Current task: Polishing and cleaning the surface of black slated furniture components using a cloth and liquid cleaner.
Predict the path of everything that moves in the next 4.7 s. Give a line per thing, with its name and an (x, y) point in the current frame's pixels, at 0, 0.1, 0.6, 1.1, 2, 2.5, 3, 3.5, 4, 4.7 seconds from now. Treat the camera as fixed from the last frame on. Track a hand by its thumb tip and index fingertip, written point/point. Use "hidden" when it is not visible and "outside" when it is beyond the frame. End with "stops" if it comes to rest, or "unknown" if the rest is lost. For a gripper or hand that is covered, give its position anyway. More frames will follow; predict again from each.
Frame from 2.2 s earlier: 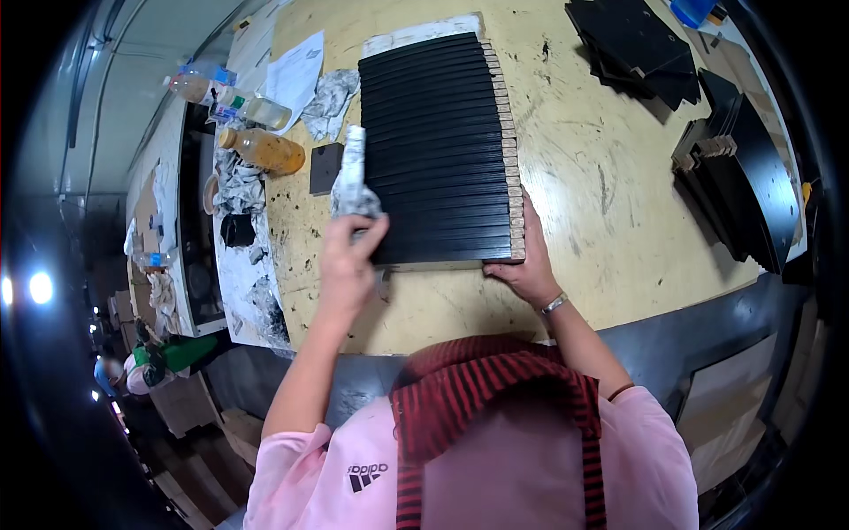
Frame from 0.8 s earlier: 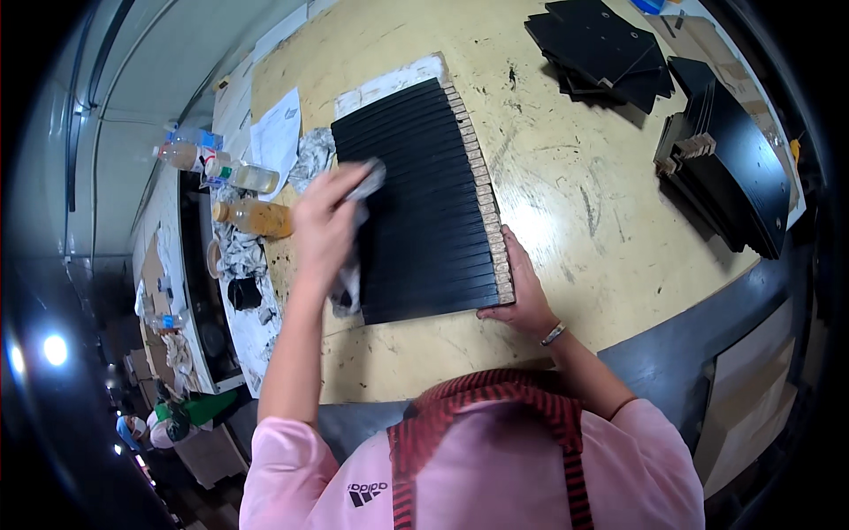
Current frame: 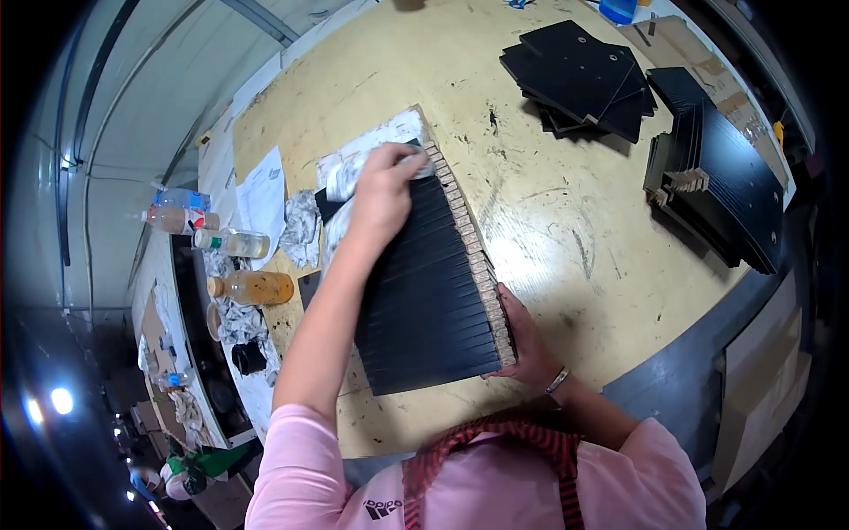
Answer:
stained white wiping cloth: (356, 179) (362, 176) (340, 210) (330, 314) (329, 325) stops
small grey and black applicator pad: hidden hidden hidden (271, 381) (271, 381) (271, 381) (271, 381) (272, 371) (296, 399) (274, 373)
left hand: (403, 173)/(424, 153) (397, 180)/(420, 161) (337, 233)/(357, 213) (354, 361)/(343, 336) (413, 360)/(395, 331) (406, 360)/(387, 334) (277, 382)/(275, 378) (281, 375)/(271, 367) (300, 400)/(309, 379) (253, 382)/(254, 379)
right hand: (480, 378)/(503, 292) (480, 379)/(500, 292) (484, 380)/(505, 296) (529, 342)/(516, 294) (449, 158)/(457, 160) (490, 153)/(497, 162) (603, 283)/(597, 268) (572, 351)/(570, 340) (311, 393)/(295, 372) (282, 369)/(276, 356)

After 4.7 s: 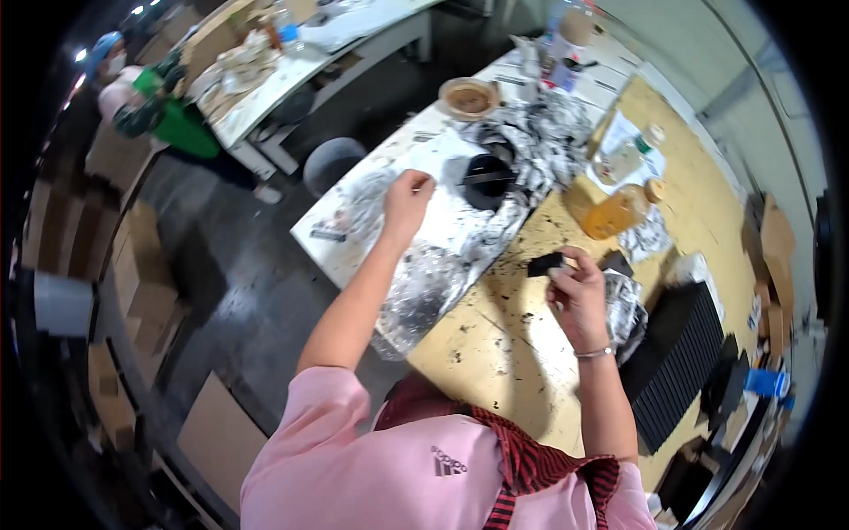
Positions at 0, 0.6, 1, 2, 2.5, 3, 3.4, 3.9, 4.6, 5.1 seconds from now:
small grey and black applicator pad: (545, 264) (542, 225) (537, 210) (518, 197) (528, 198) (555, 228) (588, 302) (684, 385) (673, 447) (670, 449)
thin black-stained metal spatula: (488, 176) (487, 176) (486, 177) (469, 177) (480, 175) (494, 176) (546, 212) hidden hidden hidden
left hand: (430, 183)/(430, 180) (473, 175)/(472, 171) (477, 174)/(477, 171) (452, 176)/(451, 179) (459, 173)/(458, 173) (469, 183)/(467, 168) (565, 292)/(574, 277) (664, 378)/(678, 365) (659, 427)/(671, 433) (654, 431)/(667, 435)
right hand: (551, 271)/(556, 253) (551, 240)/(549, 230) (544, 223)/(536, 216) (529, 199)/(519, 202) (540, 204)/(529, 207) (559, 246)/(550, 240) (586, 309)/(577, 306) (614, 452)/(645, 451) (598, 428)/(645, 416) unknown

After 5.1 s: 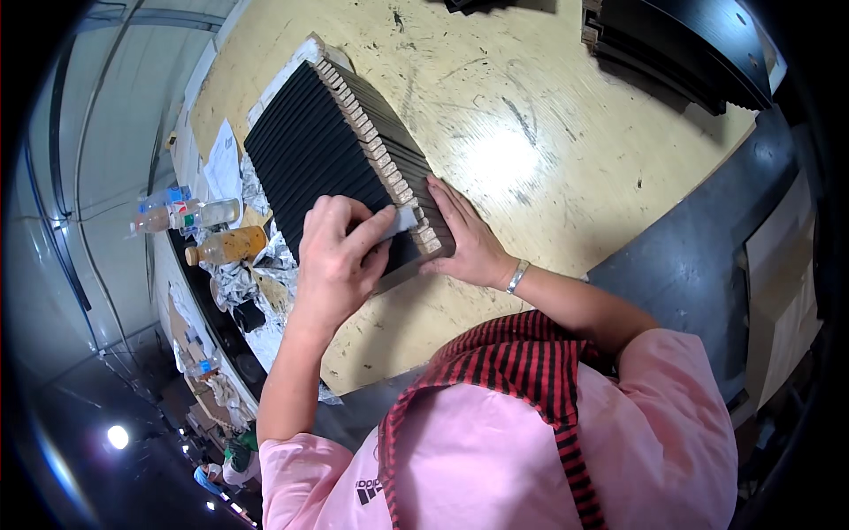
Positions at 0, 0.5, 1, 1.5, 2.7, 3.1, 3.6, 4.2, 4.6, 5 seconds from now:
small grey and black applicator pad: (402, 221) (410, 215) (408, 224) (400, 205) (349, 111) (357, 100) (362, 108) (331, 119) (365, 118) (361, 102)
left hand: (378, 244)/(391, 213) (395, 235)/(399, 204) (389, 244)/(395, 213) (382, 230)/(386, 212) (338, 133)/(336, 115) (339, 115)/(344, 97) (344, 124)/(350, 105) (314, 139)/(314, 119) (347, 136)/(351, 114) (342, 124)/(345, 102)

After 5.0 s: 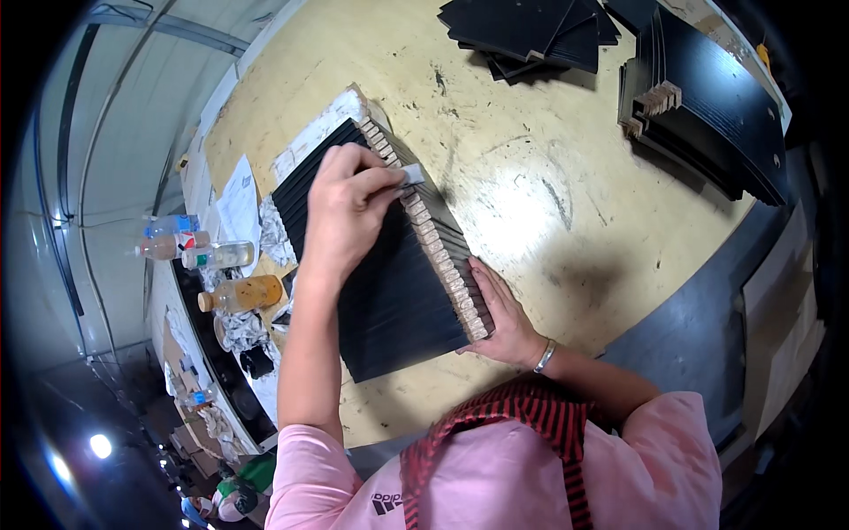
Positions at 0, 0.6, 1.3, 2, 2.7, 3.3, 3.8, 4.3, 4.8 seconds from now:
small grey and black applicator pad: (411, 176) (314, 157) (367, 126) (356, 110) (337, 98) (355, 114) (410, 204) (432, 363) (258, 368)
left hand: (390, 198)/(396, 175) (304, 177)/(306, 157) (357, 152)/(361, 133) (349, 136)/(350, 121) (324, 116)/(323, 102) (348, 125)/(349, 113) (399, 223)/(403, 204) (434, 358)/(435, 341) (267, 367)/(261, 366)

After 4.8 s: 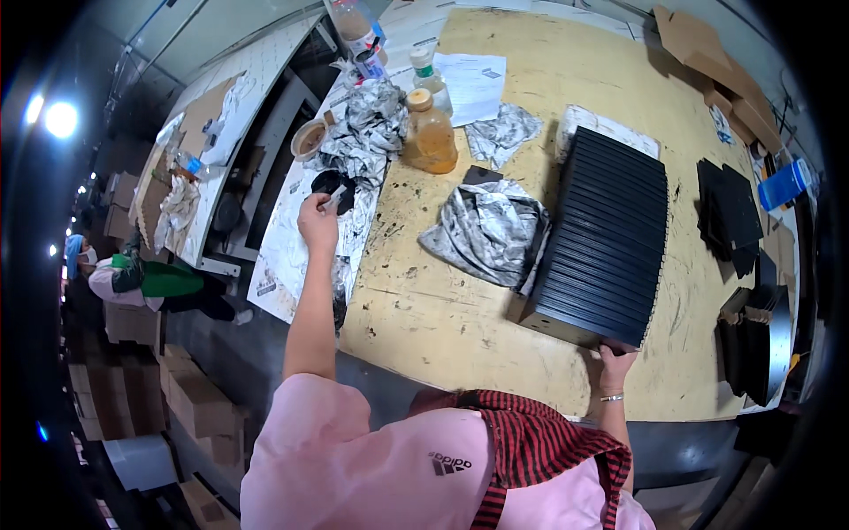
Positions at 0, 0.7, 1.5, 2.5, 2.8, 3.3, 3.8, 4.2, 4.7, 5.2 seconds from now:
stained white wiping cloth: (487, 232) (497, 227) (634, 275) (656, 193) (658, 161) (639, 213) (647, 230) (635, 228) (630, 232) (629, 237)
small grey and black applicator pad: (334, 197) (340, 229) stops
left hand: (332, 206)/(327, 199) (469, 227)/(478, 195) (624, 215)/(623, 187) (639, 165)/(645, 151) (641, 139)/(649, 130) (621, 204)/(645, 199) (651, 218)/(666, 228) (647, 217)/(662, 216) (655, 230)/(658, 222) (619, 228)/(639, 226)
right hand: (596, 346)/(611, 332) (589, 346)/(597, 338) (572, 332)/(622, 303) (564, 344)/(619, 305) (564, 348)/(622, 309) (564, 348)/(623, 308) (570, 344)/(625, 307) stops

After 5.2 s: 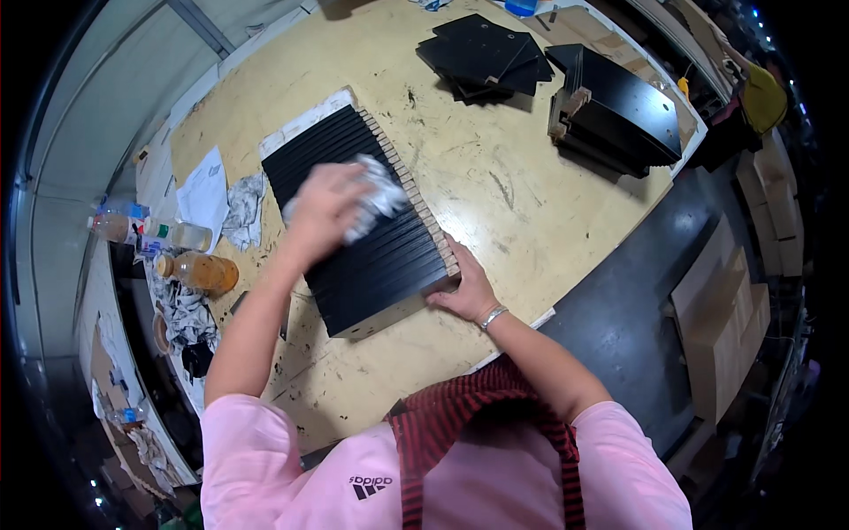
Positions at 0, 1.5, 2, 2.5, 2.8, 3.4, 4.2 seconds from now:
stained white wiping cloth: (361, 199) (283, 316) (323, 331) (330, 323) stops
left hand: (353, 199)/(363, 179) (273, 337)/(269, 318) (266, 331)/(271, 329) (298, 249)/(286, 228) (316, 144)/(299, 129) (313, 148)/(302, 136) (369, 314)/(328, 277)
right hand: (425, 301)/(444, 234) (440, 286)/(449, 247) (491, 297)/(495, 260) (414, 325)/(370, 281) (391, 305)/(358, 284) (392, 311)/(358, 289) (393, 322)/(361, 281)

